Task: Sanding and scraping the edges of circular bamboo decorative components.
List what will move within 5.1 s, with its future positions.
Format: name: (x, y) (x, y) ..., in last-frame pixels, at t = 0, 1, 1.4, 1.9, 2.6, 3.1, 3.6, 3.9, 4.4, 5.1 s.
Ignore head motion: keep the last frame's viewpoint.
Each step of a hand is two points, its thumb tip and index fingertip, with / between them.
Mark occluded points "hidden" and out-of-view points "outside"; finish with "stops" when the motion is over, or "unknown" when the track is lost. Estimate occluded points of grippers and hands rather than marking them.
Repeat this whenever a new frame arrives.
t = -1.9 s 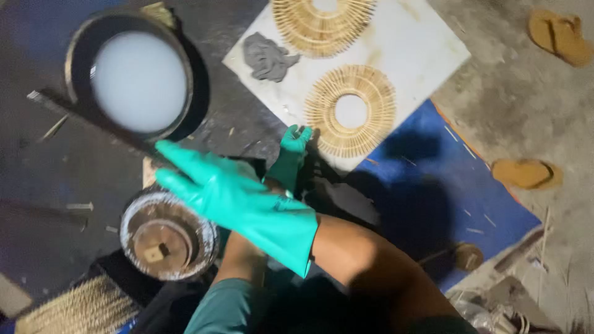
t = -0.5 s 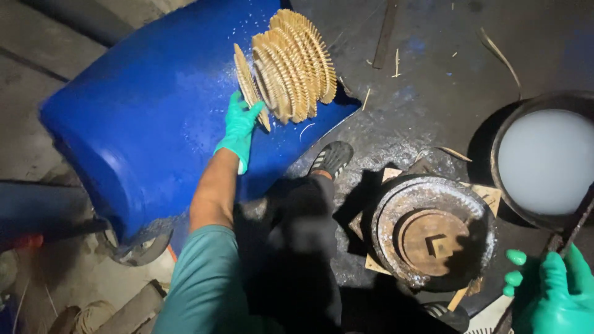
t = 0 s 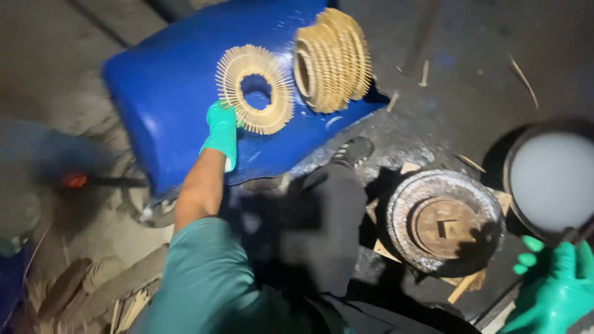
spoked bamboo ring: (255, 90) (573, 244) (577, 208) (591, 226) (566, 245) (571, 227) (562, 232) (564, 228) (557, 236) (570, 241)
long flat metal blade: (548, 271) outside outside outside outside outside outside outside stops
left hand: (231, 104)/(231, 98) (487, 217)/(499, 198) (487, 195)/(496, 174) (493, 200)/(502, 182) (497, 211)/(512, 192) (495, 197)/(500, 177) (492, 209)/(498, 189) (489, 206)/(494, 184) (490, 216)/(503, 201) (495, 211)/(504, 191)
right hand: (555, 245)/(544, 234) (593, 319)/(587, 299) outside outside/(534, 311) outside/(536, 307) outside/(524, 308) (547, 333)/(535, 306) (540, 333)/(526, 307) outside/(539, 310) outside/(524, 311)

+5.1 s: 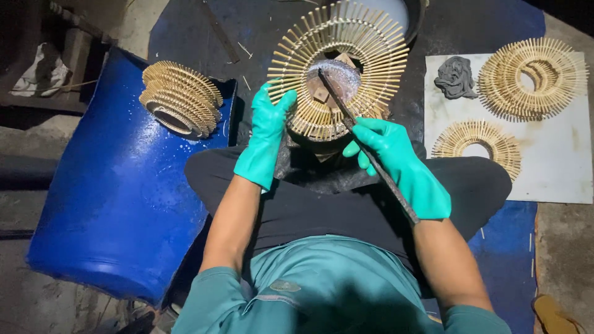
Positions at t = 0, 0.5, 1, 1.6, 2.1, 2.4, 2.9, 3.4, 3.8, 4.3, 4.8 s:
long flat metal blade: (368, 147) (368, 150) (374, 139) (372, 141) (367, 143) (373, 159) (368, 147) (369, 139) (369, 159) (368, 139) (365, 154)
left hand: (293, 95)/(286, 82) (307, 104)/(298, 82) (295, 94)/(289, 80) (294, 93)/(287, 82) (302, 105)/(295, 84) (292, 96)/(286, 84) (294, 95)/(288, 81) (293, 98)/(285, 86) (292, 98)/(285, 85) (287, 100)/(279, 88) (289, 96)/(281, 82)
right hand: (357, 131)/(348, 127) (358, 128)/(347, 125) (365, 117)/(357, 114) (359, 127)/(352, 130) (358, 122)/(348, 117) (355, 123)/(348, 122) (357, 129)/(349, 127) (360, 123)/(355, 117) (351, 135)/(347, 134) (360, 122)/(354, 119) (350, 135)/(342, 132)

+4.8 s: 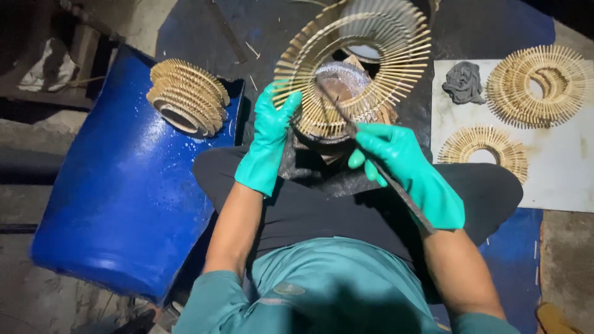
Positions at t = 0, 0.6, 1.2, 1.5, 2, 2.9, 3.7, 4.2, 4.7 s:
spoked bamboo ring: (353, 65) (344, 66) (357, 75) (345, 74) (348, 72) (336, 75) (344, 75) (339, 78) (319, 77)
long flat metal blade: (373, 156) (374, 161) (376, 165) (379, 157) (377, 164) (375, 166) (378, 151) (375, 168) (424, 153)
left hand: (298, 96)/(290, 82) (296, 99)/(290, 87) (303, 103)/(296, 89) (302, 107)/(296, 92) (298, 103)/(291, 90) (293, 106)/(285, 93) (299, 111)/(294, 99) (294, 110)/(287, 97) (282, 108)/(273, 99)
right hand: (359, 136)/(351, 133) (365, 133)/(357, 132) (362, 139)/(352, 137) (368, 129)/(358, 130) (363, 136)/(356, 147) (357, 143)/(351, 145) (369, 123)/(356, 122) (359, 144)/(351, 143) (423, 113)/(420, 115)

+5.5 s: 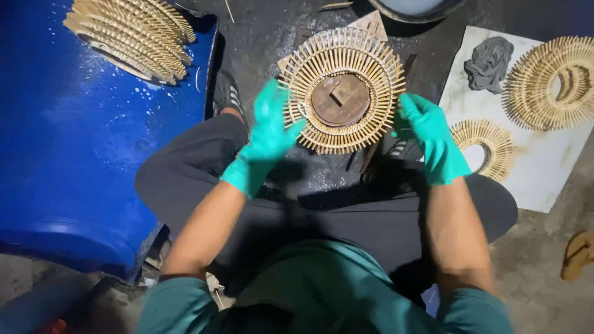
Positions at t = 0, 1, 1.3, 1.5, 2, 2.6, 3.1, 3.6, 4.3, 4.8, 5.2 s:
spoked bamboo ring: (342, 92) (332, 102) (335, 112) (341, 102) (341, 102) (343, 108) (342, 99) (348, 90) (348, 89) (351, 82) (384, 61)
round wooden turntable jig: (340, 102) (335, 92) (339, 108) (347, 98) (355, 97) (358, 95) (358, 82) stops
left hand: (305, 125)/(295, 96) (324, 79)/(325, 72) (329, 87)/(323, 79) (319, 87)/(321, 68) (309, 101)/(319, 77) (325, 93)/(327, 75) (310, 92)/(308, 76) (296, 90)/(283, 68) (298, 103)/(284, 79) (297, 97)/(288, 77) (295, 89)/(308, 83)
right hand: (407, 96)/(399, 97) (338, 77)/(345, 80) (344, 83)/(358, 88) (370, 88)/(391, 98) (359, 84)/(375, 91) (352, 84)/(369, 94) (401, 62)/(409, 80) (396, 89)/(404, 93) (396, 91)/(404, 85) (405, 79)/(410, 70) (473, 44)/(463, 34)

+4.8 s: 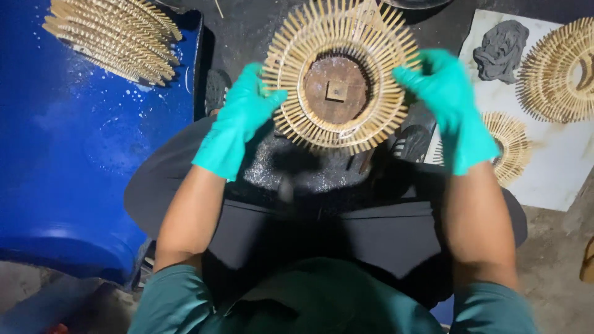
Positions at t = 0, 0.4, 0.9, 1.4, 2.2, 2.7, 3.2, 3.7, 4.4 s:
spoked bamboo ring: (340, 76) (365, 59) (333, 76) (333, 75) (329, 79) (327, 80) (307, 85) (314, 84) (308, 90)
round wooden turntable jig: (336, 92) (336, 92) (336, 92) (336, 92) (345, 90) (343, 98) (320, 95) (323, 101) (330, 104)
left hand: (284, 94)/(273, 73) (272, 92)/(283, 87) (281, 97)/(263, 65) (278, 102)/(254, 65) (341, 121)/(360, 60) (327, 124)/(349, 65) (307, 119)/(306, 65) (307, 117)/(315, 65) (299, 106)/(309, 79)
right hand: (398, 72)/(404, 60) (469, 33)/(459, 19) (391, 83)/(388, 69) (388, 80)/(388, 74) (375, 74)/(378, 70) (373, 80)/(374, 77) (348, 87)/(373, 78) (356, 89)/(358, 87) (394, 65)/(403, 64)

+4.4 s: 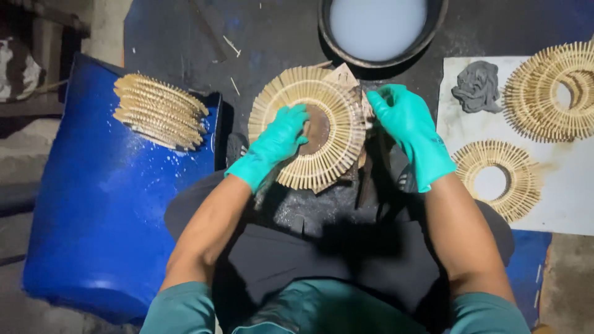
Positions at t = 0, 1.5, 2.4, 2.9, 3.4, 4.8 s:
spoked bamboo ring: (308, 127) (313, 122) (312, 114) stops
long flat metal blade: (368, 153) (375, 137) (396, 150) (382, 193) (380, 199) (385, 200)
round wooden turntable jig: (312, 130) (313, 124) (313, 118) stops
left hand: (302, 141)/(307, 118) (318, 141)/(297, 99) (320, 138)/(302, 95) (317, 137)/(306, 94) (317, 139)/(309, 99) (320, 139)/(320, 97)
right hand: (371, 96)/(382, 95) (364, 141)/(381, 147) (391, 140)/(406, 113) (380, 172)/(383, 158) (377, 178)/(372, 165) (385, 178)/(381, 165)

